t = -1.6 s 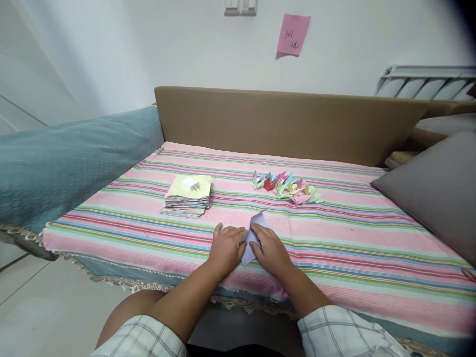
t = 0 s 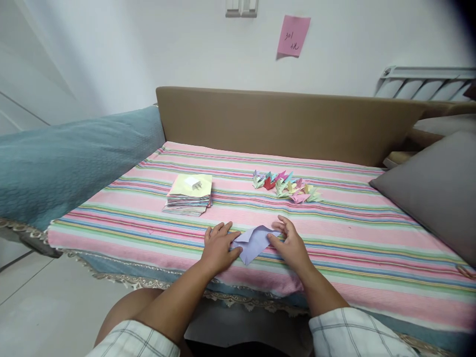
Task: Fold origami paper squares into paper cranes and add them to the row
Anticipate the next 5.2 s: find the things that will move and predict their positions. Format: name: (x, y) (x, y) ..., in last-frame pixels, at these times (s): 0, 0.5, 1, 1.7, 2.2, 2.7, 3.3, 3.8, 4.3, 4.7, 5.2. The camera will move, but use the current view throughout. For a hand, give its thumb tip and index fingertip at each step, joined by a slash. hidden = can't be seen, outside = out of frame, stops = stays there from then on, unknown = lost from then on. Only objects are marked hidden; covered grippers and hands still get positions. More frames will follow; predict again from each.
left hand: (240, 250)/(241, 234) (241, 248)/(241, 236) (241, 248)/(241, 235) (241, 249)/(240, 237) (240, 248)/(240, 236) (239, 248)/(240, 234) (239, 249)/(240, 234) (238, 248)/(242, 228) (239, 250)/(248, 237) (240, 250)/(252, 240) (243, 252)/(253, 243)
right hand: (270, 234)/(277, 216) (262, 238)/(259, 228) (259, 235)/(259, 226) (257, 238)/(254, 232) (256, 241)/(251, 234) (251, 255)/(249, 239) (259, 244)/(249, 242) (253, 243)/(248, 236) (256, 244)/(256, 246) (260, 247)/(253, 239) (257, 248)/(256, 253)

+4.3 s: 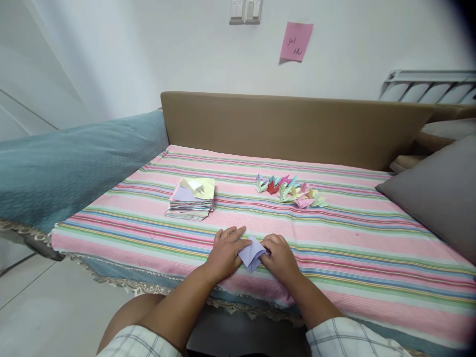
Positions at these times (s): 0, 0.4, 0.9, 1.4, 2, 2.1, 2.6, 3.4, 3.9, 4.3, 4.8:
left hand: (243, 256)/(252, 243) (243, 257)/(256, 246) (247, 259)/(257, 249) (249, 256)/(255, 238) (241, 260)/(246, 245) (243, 264)/(252, 249) (245, 278)/(262, 262) (241, 273)/(253, 257) (241, 270)/(251, 257) (242, 270)/(251, 262) (249, 269)/(254, 263)
right hand: (260, 251)/(261, 252) (264, 254)/(257, 245) (261, 256)/(260, 261) (257, 259)/(257, 245) (263, 259)/(263, 255) (263, 259)/(264, 256) (262, 259)/(264, 256) (264, 259)/(265, 256) (261, 260)/(250, 256) (262, 264)/(252, 267) (258, 267)/(255, 264)

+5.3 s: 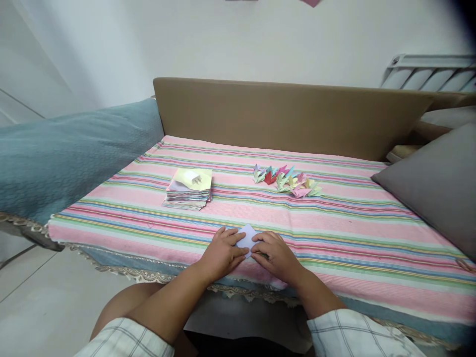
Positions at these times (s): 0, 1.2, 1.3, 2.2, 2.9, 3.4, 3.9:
left hand: (245, 256)/(250, 253) (245, 264)/(251, 258) (245, 265)/(251, 258) (239, 244)/(247, 235) (240, 252)/(245, 234) (240, 246)/(245, 236) (240, 235)/(242, 237)
right hand: (253, 253)/(252, 254) (253, 238)/(248, 228) (253, 237)/(248, 227) (253, 238)/(248, 225) (255, 238)/(248, 234) (252, 255)/(250, 238) (253, 244)/(253, 238)

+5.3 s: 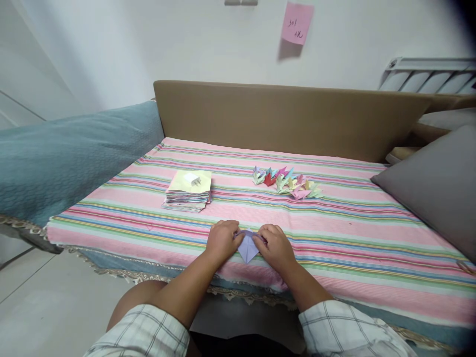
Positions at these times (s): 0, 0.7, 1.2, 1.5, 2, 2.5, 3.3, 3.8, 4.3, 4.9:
lavender origami paper: (248, 245) (240, 245) (239, 242) (239, 242) (240, 242) (241, 243) (241, 241) (239, 239) (244, 238) (245, 236)
left hand: (242, 234)/(239, 236) (232, 231)/(233, 232) (234, 240)/(237, 245) (237, 244)/(235, 250) (234, 244)/(236, 250) (238, 244)/(241, 245) (241, 254)/(237, 256) (244, 254)/(239, 238) (246, 250)/(241, 224) (248, 248)/(242, 235)
right hand: (254, 237)/(257, 241) (250, 245)/(247, 243) (245, 247)/(244, 240) (246, 247)/(244, 237) (247, 247)/(243, 236) (247, 246)/(245, 237) (248, 244)/(246, 244) (249, 245)/(244, 237) (252, 244)/(250, 243) (253, 241)/(251, 243)

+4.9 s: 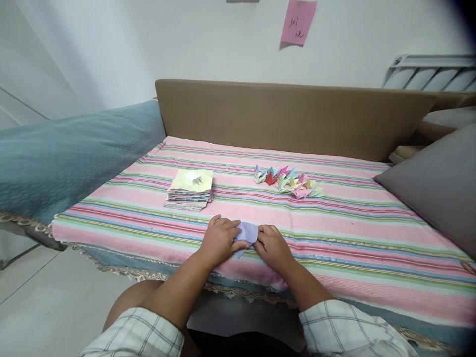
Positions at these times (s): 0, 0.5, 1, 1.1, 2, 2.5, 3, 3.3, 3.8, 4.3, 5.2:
left hand: (248, 246)/(243, 234) (252, 247)/(248, 240) (253, 249)/(245, 237) (251, 249)/(243, 236) (234, 248)/(239, 236) (230, 248)/(229, 240) (233, 252)/(236, 244) (245, 259)/(243, 236) (255, 254)/(249, 243) (258, 253)/(249, 243) (247, 244)/(242, 247)
right hand: (254, 240)/(252, 241) (258, 241)/(256, 218) (257, 246)/(253, 240) (257, 246)/(252, 240) (255, 246)/(248, 238) (255, 246)/(249, 242) (256, 246)/(249, 242) (255, 248)/(248, 242) (256, 247)/(250, 236) (263, 247)/(259, 240) (259, 240)/(259, 244)

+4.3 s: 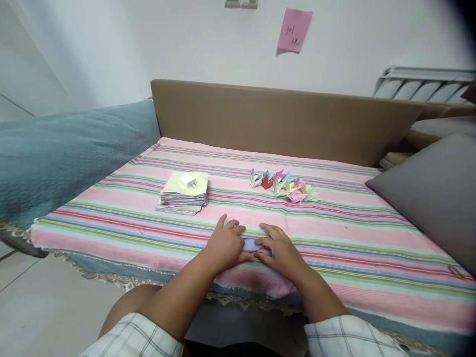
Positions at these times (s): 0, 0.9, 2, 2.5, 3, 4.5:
lavender origami paper: (250, 244) (245, 246) (236, 248) (235, 248) stops
left hand: (254, 260)/(245, 249) (243, 251)/(238, 254) (230, 252)/(233, 249) (223, 254)/(227, 253) (229, 244)/(228, 236) (215, 244)/(228, 246)
right hand: (259, 253)/(255, 246) (255, 247)/(255, 250) (246, 249)/(247, 252) (245, 250)/(247, 253) (244, 249)/(247, 252) (242, 248)/(238, 247)

